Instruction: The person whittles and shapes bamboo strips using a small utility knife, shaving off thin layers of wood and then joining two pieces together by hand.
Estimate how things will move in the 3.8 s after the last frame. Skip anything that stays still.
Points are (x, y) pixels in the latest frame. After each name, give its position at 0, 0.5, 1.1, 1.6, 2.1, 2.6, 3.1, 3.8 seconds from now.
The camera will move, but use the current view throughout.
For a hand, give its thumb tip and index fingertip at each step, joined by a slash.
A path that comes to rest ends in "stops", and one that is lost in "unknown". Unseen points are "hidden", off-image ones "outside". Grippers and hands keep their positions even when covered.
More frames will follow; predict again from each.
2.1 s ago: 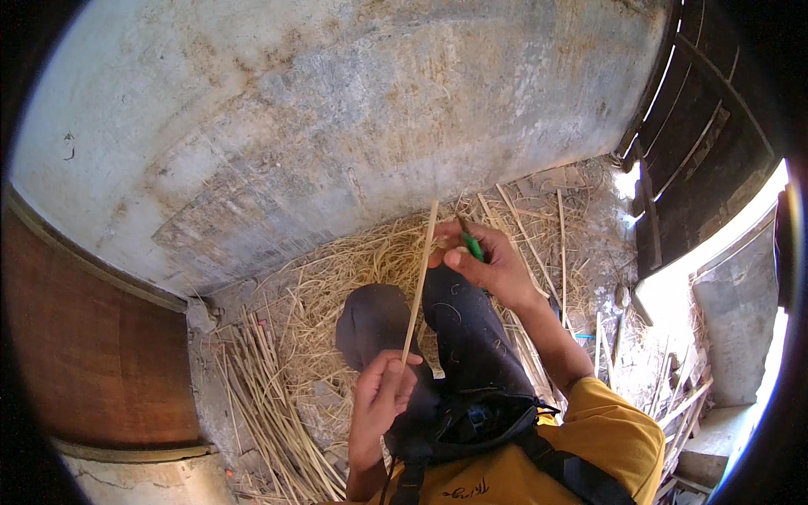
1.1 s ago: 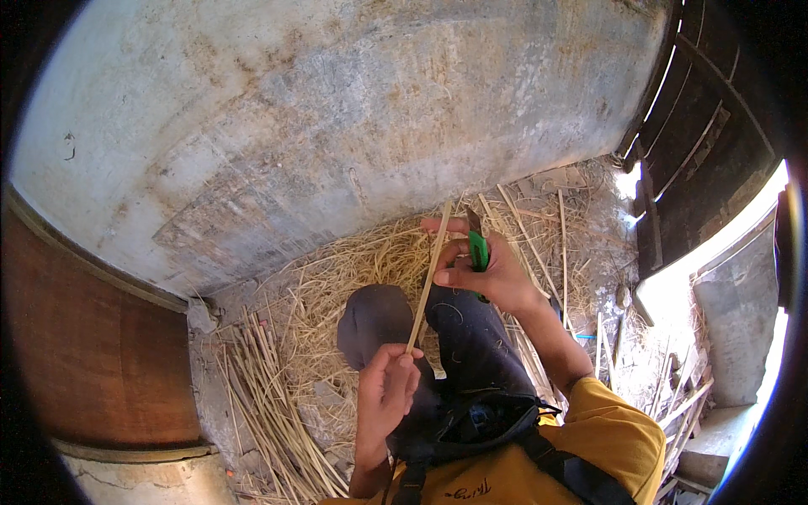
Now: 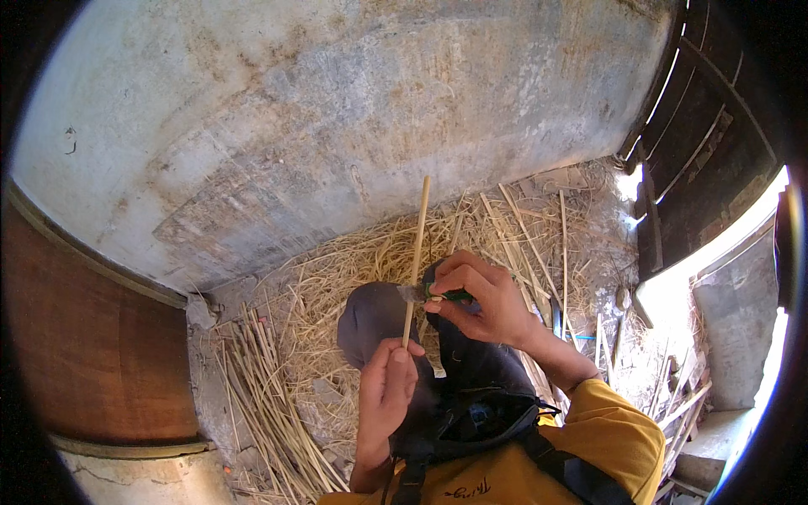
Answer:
thin bamboo strip: (415, 268) (414, 264) (416, 286) (407, 281) (407, 269) (405, 270) (437, 314) (387, 292)
green utility knife: (448, 295) (441, 291) (466, 262) (467, 273) (436, 305) (436, 303) (488, 209) (517, 211)
left hand: (400, 350)/(419, 351) (403, 350)/(414, 353) (406, 365)/(413, 370) (397, 358)/(414, 367) (400, 351)/(415, 362) (398, 355)/(409, 365) (409, 382)/(415, 390) (379, 362)/(389, 374)
right hand: (429, 308)/(441, 288) (429, 312)/(438, 301) (442, 260)/(455, 252) (444, 272)/(457, 262) (422, 329)/(428, 315) (420, 323)/(427, 314) (466, 210)/(478, 209) (497, 217)/(513, 194)

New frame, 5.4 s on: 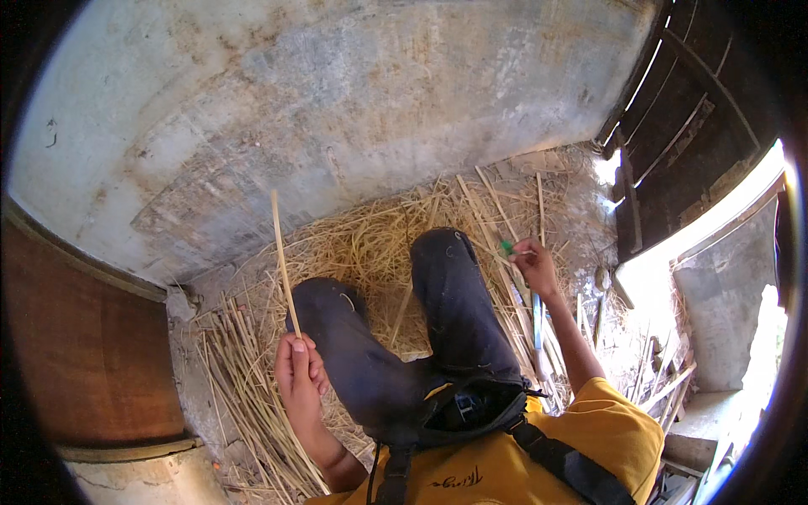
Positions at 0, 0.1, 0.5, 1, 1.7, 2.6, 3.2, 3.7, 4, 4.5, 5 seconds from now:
thin bamboo strip: hidden hidden (290, 271) (273, 272) (278, 277) (393, 247) (403, 231) (431, 236) (440, 231) (424, 214) (422, 207)
green utility knife: (510, 251) (515, 266) (507, 276) (433, 294) (390, 271) (424, 253) (433, 286) (465, 238) (480, 226) (438, 280) (431, 294)
right hand: (511, 261)/(514, 251) (514, 265)/(519, 254) (505, 276)/(510, 260) (429, 298)/(414, 288) (381, 273)/(377, 261) (394, 269)/(383, 251) (421, 302)/(425, 270) (424, 248)/(419, 243) (437, 232)/(434, 221) (417, 298)/(428, 265) (411, 309)/(418, 279)

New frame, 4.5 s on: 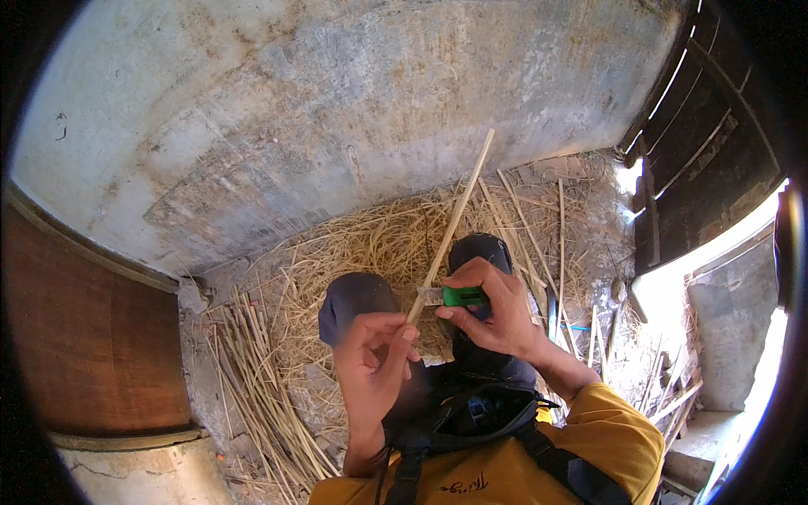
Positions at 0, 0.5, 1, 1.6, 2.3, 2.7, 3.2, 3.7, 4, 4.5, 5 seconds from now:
thin bamboo strip: (452, 227) (450, 219) (443, 219) (434, 228) (420, 234) (408, 246) (410, 299) (423, 274) (423, 271) (434, 263) (436, 265)
green utility knife: (462, 297) (454, 311) (451, 313) (449, 312) (445, 307) (438, 305) (516, 169) (476, 227) (481, 225) (490, 232) (495, 236)
left hand: (407, 329)/(401, 319) (410, 326)/(399, 322) (411, 329)/(400, 328) (409, 335)/(400, 334) (399, 338)/(392, 337) (393, 345)/(387, 345) (387, 381)/(381, 383) (393, 363)/(390, 336) (398, 350)/(389, 320) (399, 341)/(393, 320) (399, 335)/(391, 322)
right hand: (440, 314)/(453, 281) (432, 325)/(442, 296) (431, 326)/(440, 300) (429, 325)/(438, 299) (424, 318)/(431, 293) (418, 313)/(426, 292) (497, 165)/(504, 164) (443, 227)/(430, 213) (445, 229)/(440, 222) (453, 236)/(440, 227) (450, 246)/(439, 223)

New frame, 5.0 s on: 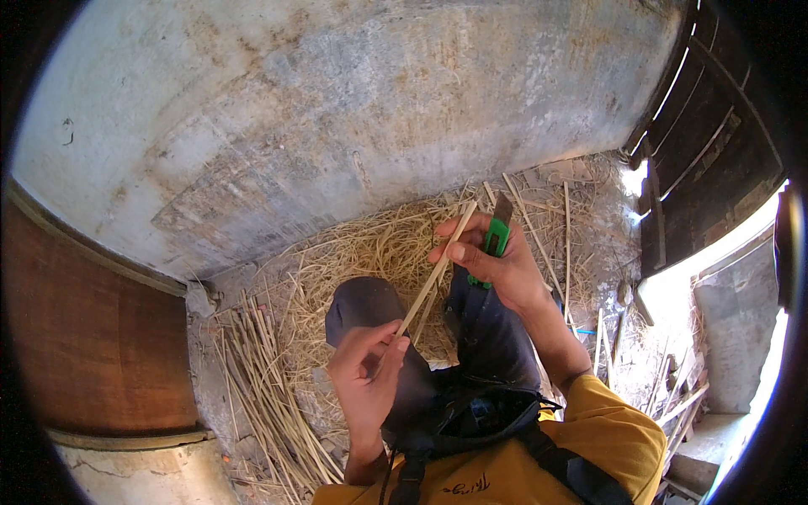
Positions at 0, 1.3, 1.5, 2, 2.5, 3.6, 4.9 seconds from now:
thin bamboo strip: (437, 270) (352, 287) (319, 308) (312, 267) (339, 226) (414, 212) (427, 289)
green utility knife: (495, 241) (492, 267) (475, 286) (454, 311) (452, 317) (453, 279) (499, 151)
left hand: (402, 339)/(394, 326) (253, 331)/(281, 277) (238, 312)/(261, 290) (287, 285)/(312, 243) (395, 298)/(397, 276) (404, 315)/(425, 313) (400, 371)/(411, 376)
right hand: (450, 251)/(440, 229) (455, 268)/(460, 255) (442, 293)/(440, 285) (419, 325)/(410, 323) (420, 327)/(409, 324) (432, 296)/(432, 263) (473, 154)/(472, 150)

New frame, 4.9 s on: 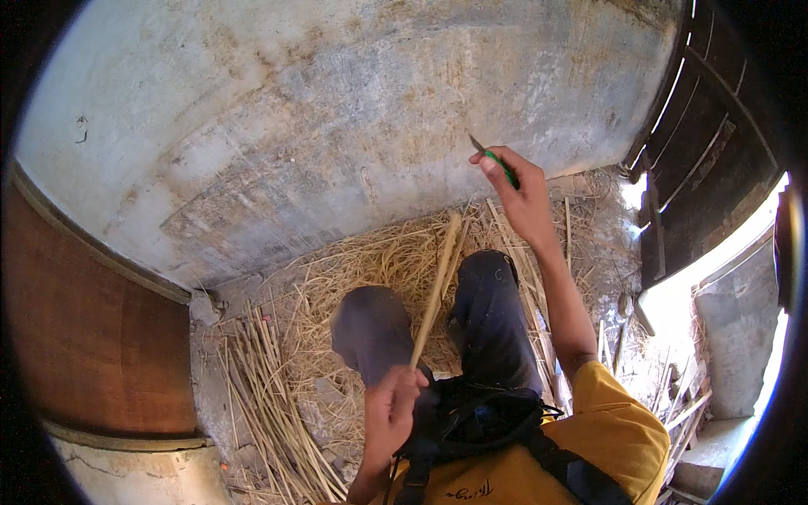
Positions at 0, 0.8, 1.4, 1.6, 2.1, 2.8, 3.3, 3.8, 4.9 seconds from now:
thin bamboo strip: (434, 295) (426, 286) (426, 284) (425, 288) (431, 293) (415, 264) (426, 262) (434, 281) (426, 270)
green utility knife: (502, 167) (485, 241) (456, 281) (457, 278) (472, 251) (450, 298) (448, 311) (468, 268) (453, 308)
left hand: (408, 374)/(418, 379) (407, 345)/(413, 335) (407, 343)/(406, 340) (409, 348)/(406, 347) (416, 351)/(424, 347) (399, 346)/(417, 350) (407, 352)/(422, 371) (410, 365)/(425, 384) (406, 366)/(421, 381)
right hand: (479, 169)/(477, 166) (438, 255)/(424, 235) (438, 297)/(445, 268) (442, 289)/(447, 264) (447, 251)/(438, 242) (438, 311)/(439, 283) (433, 329)/(437, 300) (446, 288)/(453, 262) (438, 327)/(443, 298)

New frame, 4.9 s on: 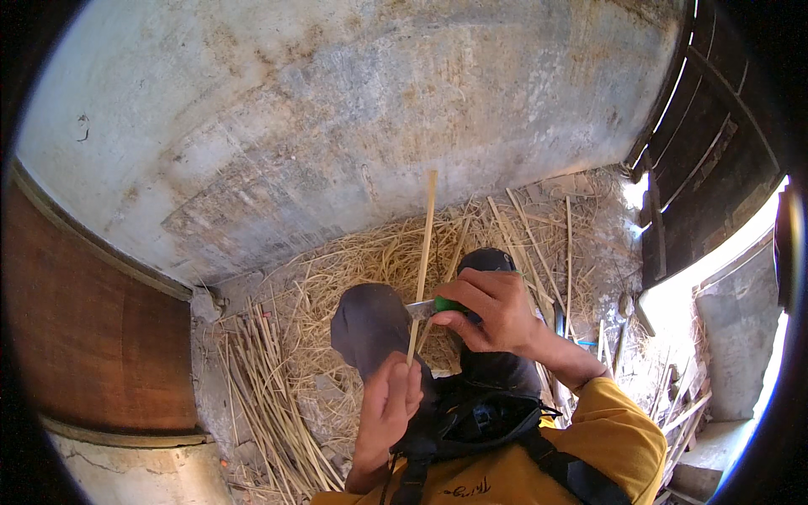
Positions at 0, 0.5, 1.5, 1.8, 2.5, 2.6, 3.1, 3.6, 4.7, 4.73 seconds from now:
thin bamboo strip: (423, 268) (420, 271) (413, 300) (417, 320) (329, 297) (336, 283) (334, 259) (338, 258) (432, 311) (431, 311)
green utility knife: (449, 306) (443, 312) (451, 268) (511, 178) (541, 320) (542, 336) (532, 353) (541, 358) hidden hidden
left hand: (402, 363)/(417, 378) (400, 363)/(412, 379) (394, 382)/(407, 396) (394, 398)/(405, 409) (343, 366)/(357, 370) (342, 354)/(353, 357) (341, 286)/(353, 294) (336, 289)/(349, 294) (419, 354)/(400, 338) (419, 355)/(399, 340)
right hand: (434, 325)/(439, 296) (430, 328)/(435, 301) (433, 280)/(442, 257) (496, 173)/(498, 171) (539, 324)/(544, 321) (534, 336)/(540, 333) (539, 348)/(542, 345) (514, 363)/(522, 354) (517, 350)/(520, 349) (517, 350)/(521, 349)

